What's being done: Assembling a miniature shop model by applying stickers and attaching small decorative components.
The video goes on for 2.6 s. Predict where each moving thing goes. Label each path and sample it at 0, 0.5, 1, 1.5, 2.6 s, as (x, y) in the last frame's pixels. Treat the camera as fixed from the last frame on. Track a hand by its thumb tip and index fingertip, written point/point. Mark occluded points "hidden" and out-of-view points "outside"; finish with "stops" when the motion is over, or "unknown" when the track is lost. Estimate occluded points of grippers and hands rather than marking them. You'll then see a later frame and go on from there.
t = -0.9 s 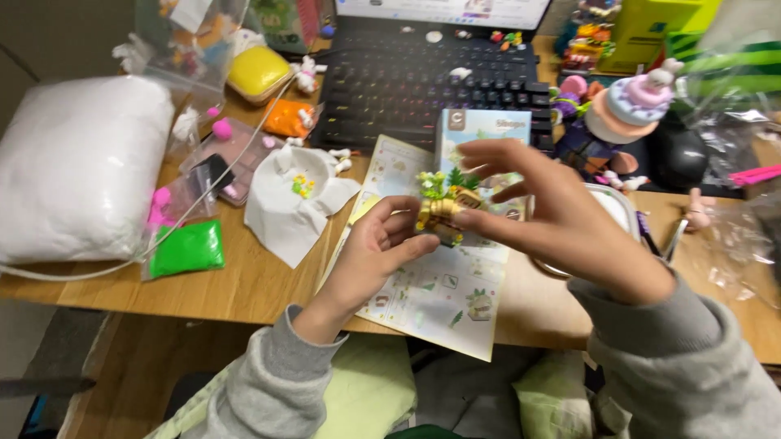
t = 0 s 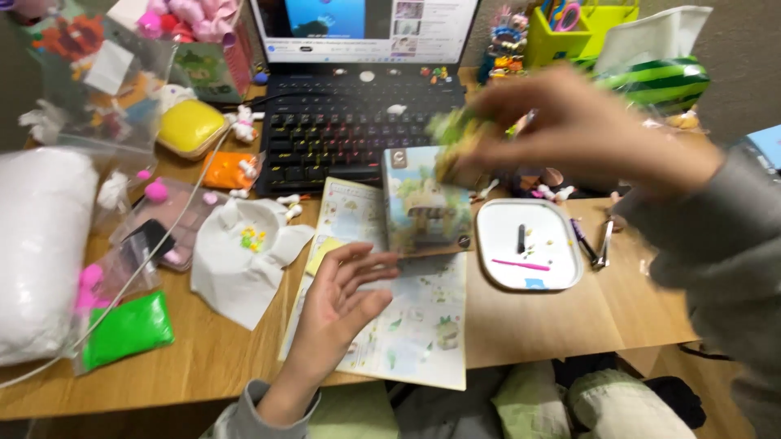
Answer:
miniature yellow and green shop model: (464, 146) (549, 43) (527, 64) (529, 84) (540, 79)
left hand: (387, 294)/(373, 248) (408, 313)/(401, 280) (403, 336)/(411, 326) (415, 326)/(410, 335) (418, 330)/(422, 320)
right hand: (475, 161)/(465, 129) (544, 50)/(561, 37) (522, 80)/(536, 58) (524, 100)/(543, 77) (581, 73)/(576, 77)

